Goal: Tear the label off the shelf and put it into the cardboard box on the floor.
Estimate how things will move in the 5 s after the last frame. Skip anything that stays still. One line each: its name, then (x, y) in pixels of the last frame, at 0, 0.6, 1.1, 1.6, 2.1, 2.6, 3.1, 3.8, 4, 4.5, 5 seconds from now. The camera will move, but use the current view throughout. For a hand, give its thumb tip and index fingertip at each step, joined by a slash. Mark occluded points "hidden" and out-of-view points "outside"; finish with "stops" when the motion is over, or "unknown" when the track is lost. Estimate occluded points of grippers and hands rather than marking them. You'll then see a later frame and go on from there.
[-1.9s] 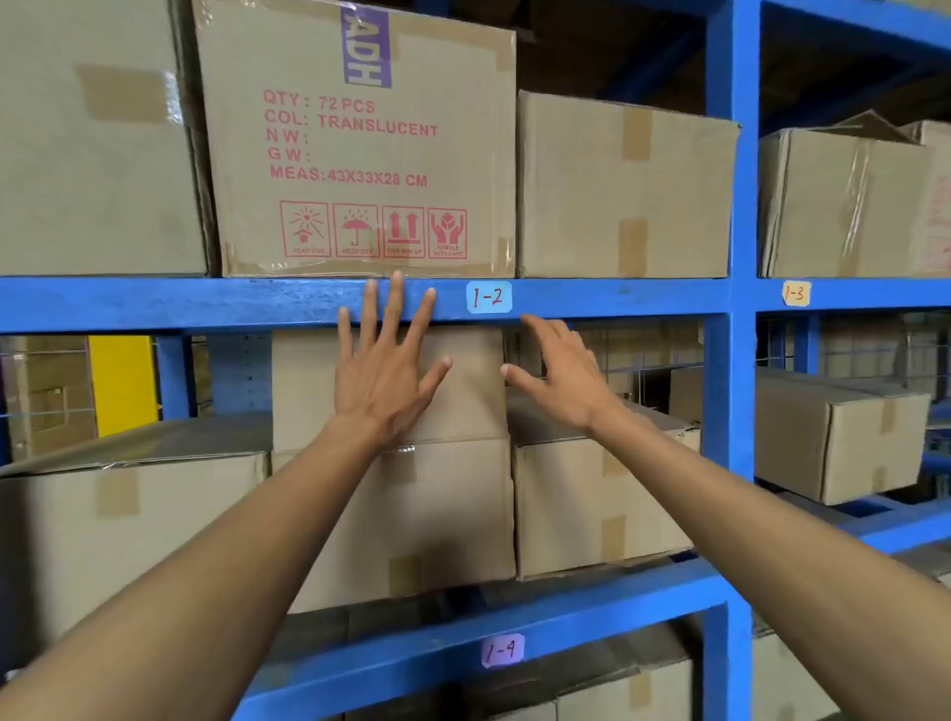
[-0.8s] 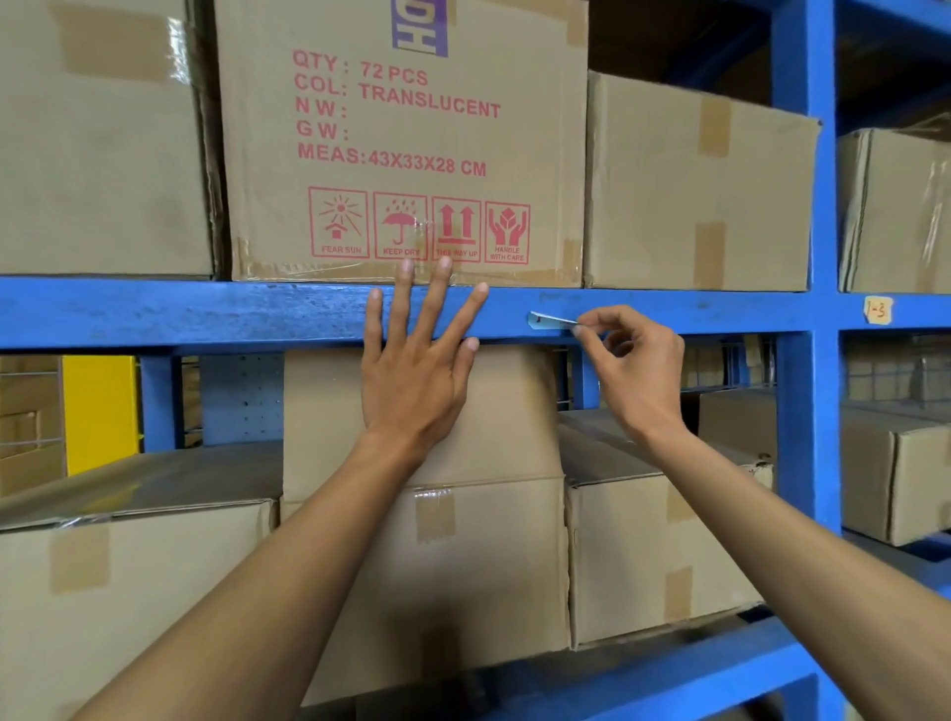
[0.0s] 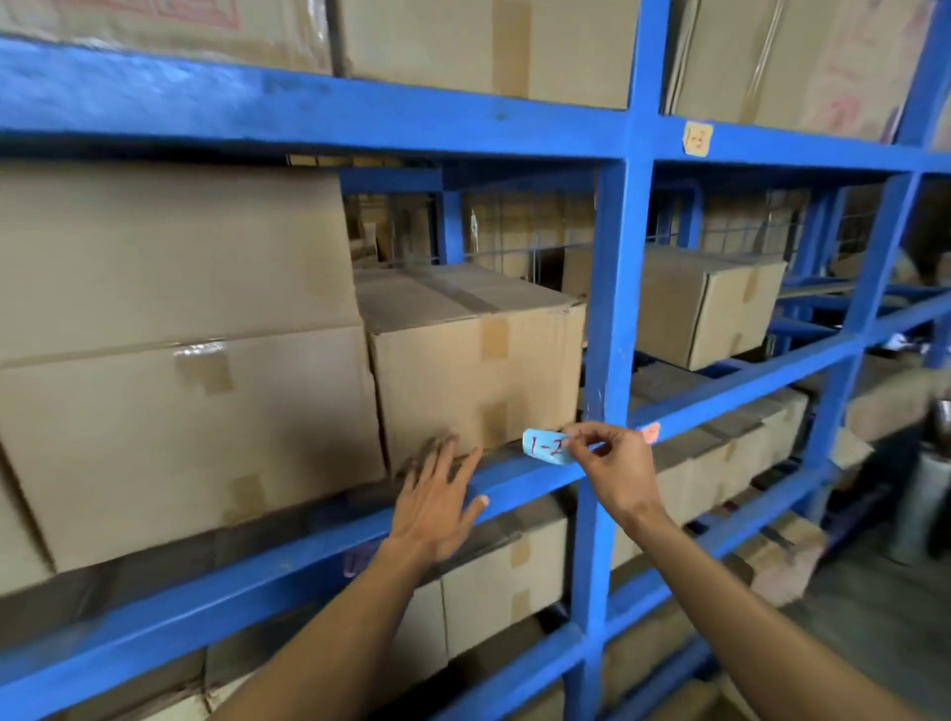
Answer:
light blue label marked 1-2: (548, 446) (570, 519) (689, 620) outside outside outside outside outside outside outside outside
left hand: (481, 493)/(474, 444) (490, 518)/(484, 473) (623, 620)/(631, 589) (664, 629)/(670, 597) (641, 628)/(659, 586) (643, 620)/(665, 591) (647, 622)/(663, 591) stops
right hand: (568, 442)/(563, 442) (588, 508)/(585, 498) (710, 614)/(711, 604) outside outside outside outside outside outside outside (723, 719)/(723, 717)

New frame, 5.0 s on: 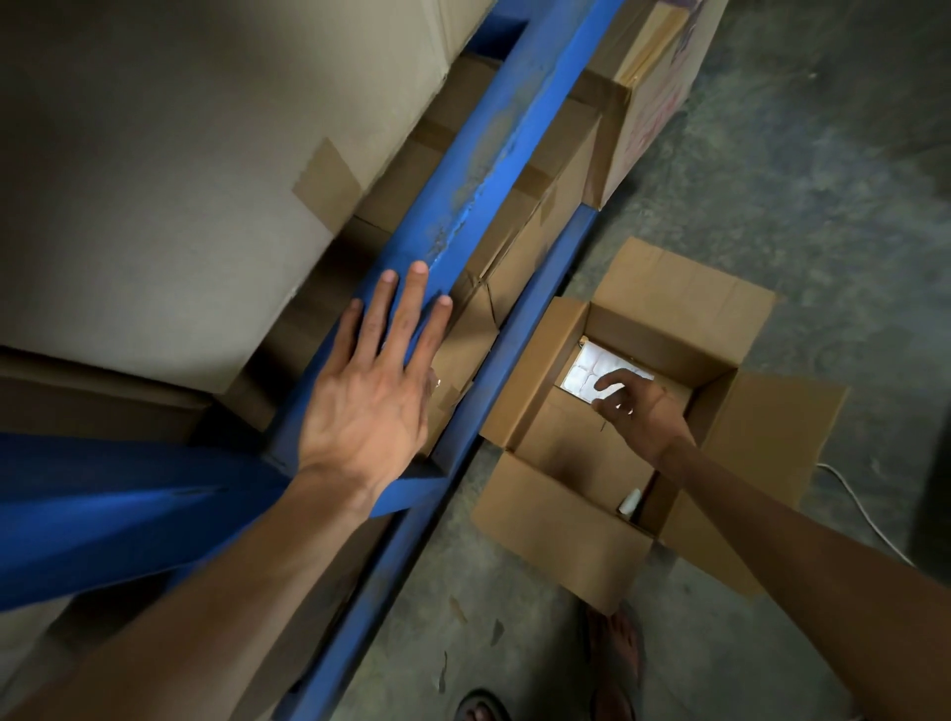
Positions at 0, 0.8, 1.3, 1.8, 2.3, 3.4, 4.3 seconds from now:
purple label marked 1-4: hidden hidden hidden hidden hidden outside (608, 438)
left hand: (428, 367)/(429, 291) (383, 658)/(283, 399) unknown

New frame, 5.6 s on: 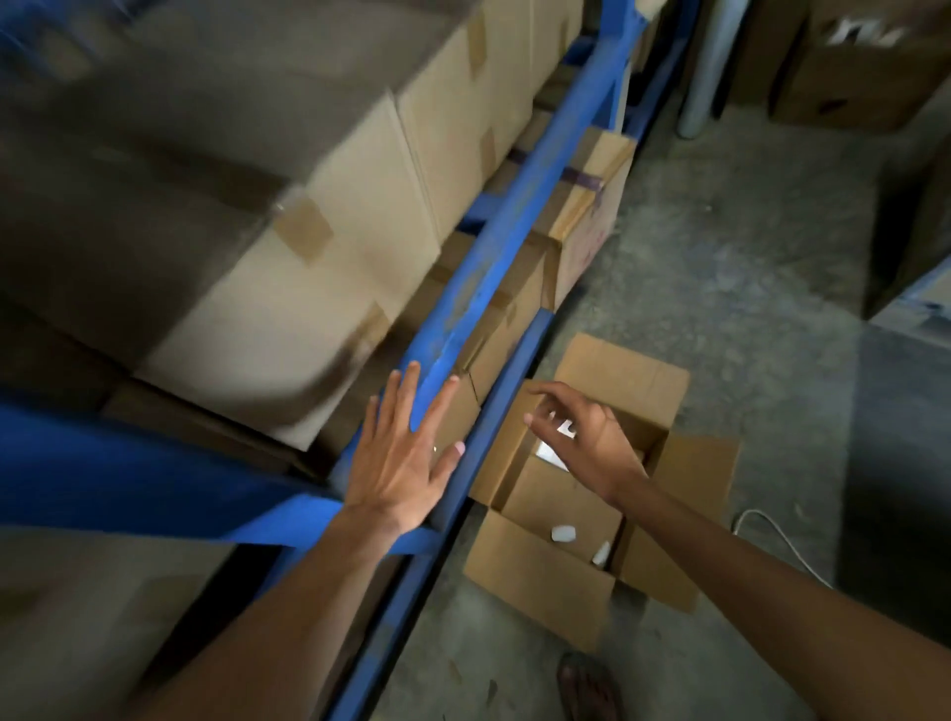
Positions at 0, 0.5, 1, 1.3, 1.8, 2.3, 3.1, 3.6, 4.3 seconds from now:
pink label marked 1-5: outside outside outside outside (270, 279) (522, 431) (581, 485) (521, 497) (521, 497)
left hand: (458, 438)/(449, 373) (72, 448)/outside unknown
right hand: (525, 416)/(525, 395) (252, 196)/(199, 105) outside outside (216, 207)/(187, 181) (559, 441)/(546, 429) (579, 459)/(590, 466) (579, 456)/(580, 457) (493, 179)/(491, 121)

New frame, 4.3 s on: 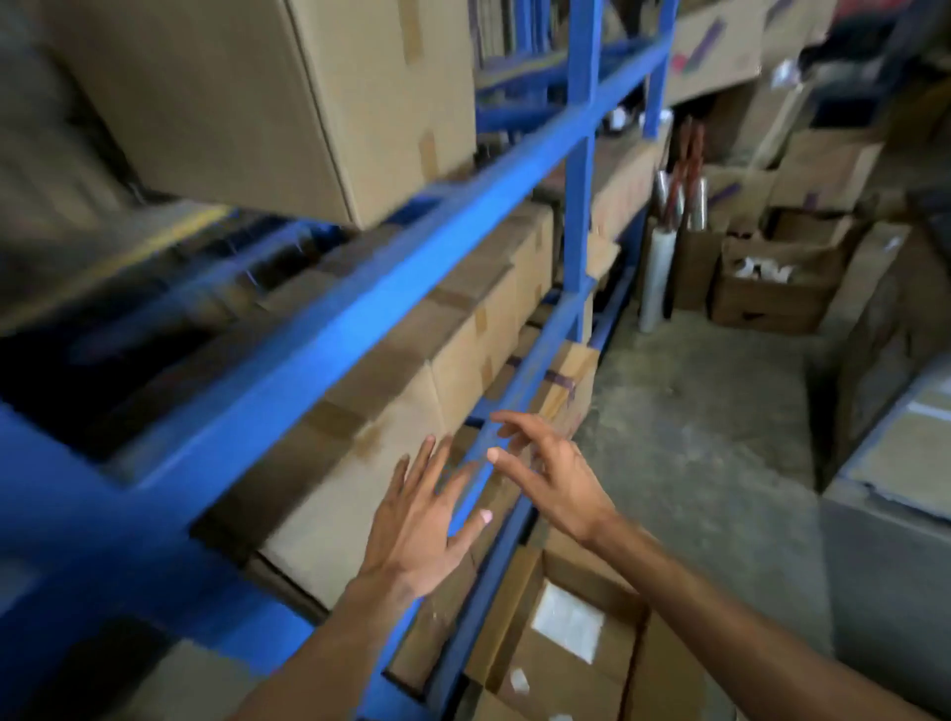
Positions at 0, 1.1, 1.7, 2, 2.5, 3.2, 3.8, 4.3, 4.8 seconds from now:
orange label marked 1-3: hidden hidden hidden hidden (353, 238) (509, 490) (572, 669) (569, 628) (570, 649)

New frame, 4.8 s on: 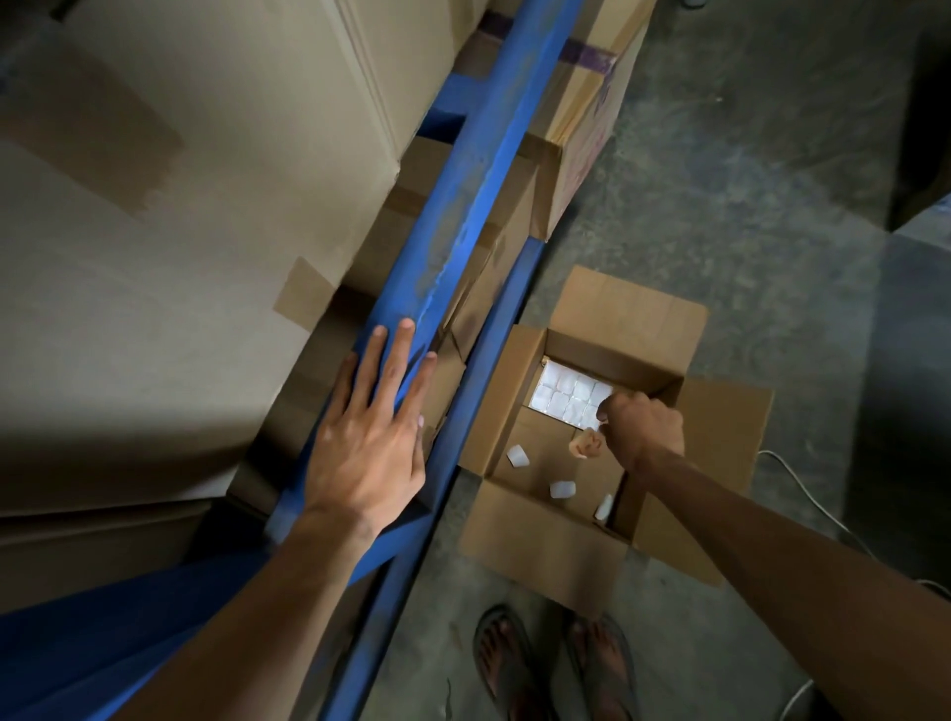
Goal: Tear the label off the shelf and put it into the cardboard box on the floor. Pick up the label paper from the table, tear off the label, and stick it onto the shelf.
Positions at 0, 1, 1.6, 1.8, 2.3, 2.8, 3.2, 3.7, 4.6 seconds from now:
orange label marked 1-3: (587, 443) (530, 493) (530, 493) (530, 493) hidden hidden hidden hidden hidden
left hand: (410, 415)/(418, 351) (475, 430)/(451, 340) unknown
right hand: (612, 424)/(606, 413) (576, 415)/(569, 364) unknown

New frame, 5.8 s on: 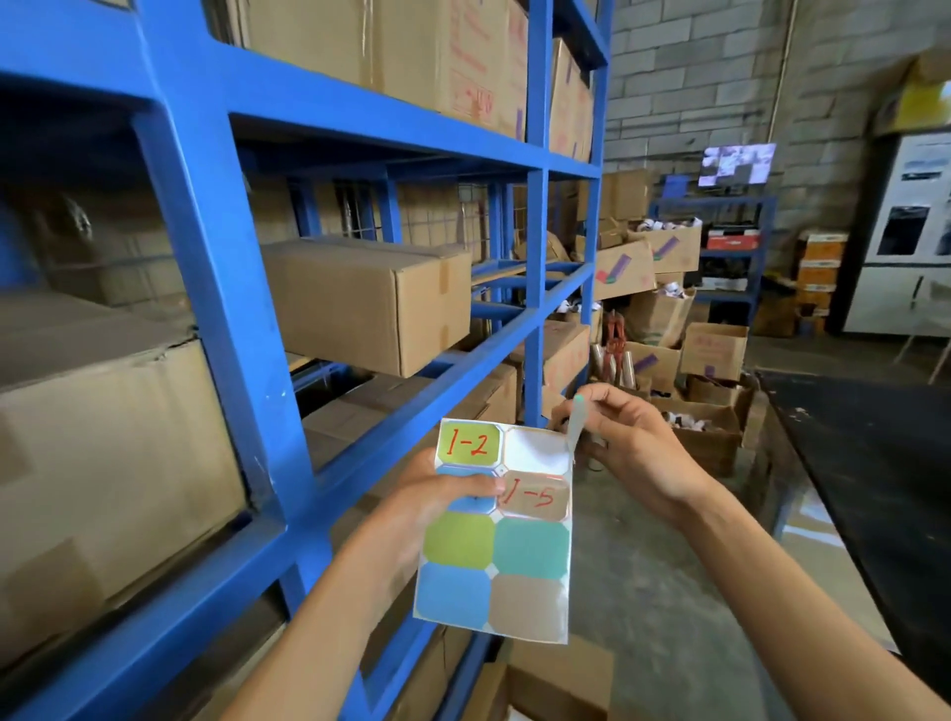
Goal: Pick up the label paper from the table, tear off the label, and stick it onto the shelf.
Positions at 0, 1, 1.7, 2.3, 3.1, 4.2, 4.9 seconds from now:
sheet of multicolored labels: (496, 529) (378, 337) (290, 305) (298, 287) (294, 287) (298, 288) (292, 301)
teal label marked 1-3: (575, 424) (415, 204) (282, 107) stops
left hand: (506, 488)/(496, 462) (379, 303)/(363, 285) (302, 249)/(266, 231) (306, 229)/(272, 214) (300, 235)/(271, 218) (303, 236)/(271, 217) (299, 248)/(268, 229)
right hand: (572, 410)/(569, 408) (419, 204)/(429, 162) (292, 82)/(306, 65) (291, 76)/(308, 61) (289, 75)/(308, 63) (305, 70)/(331, 76) (296, 83)/(323, 73)

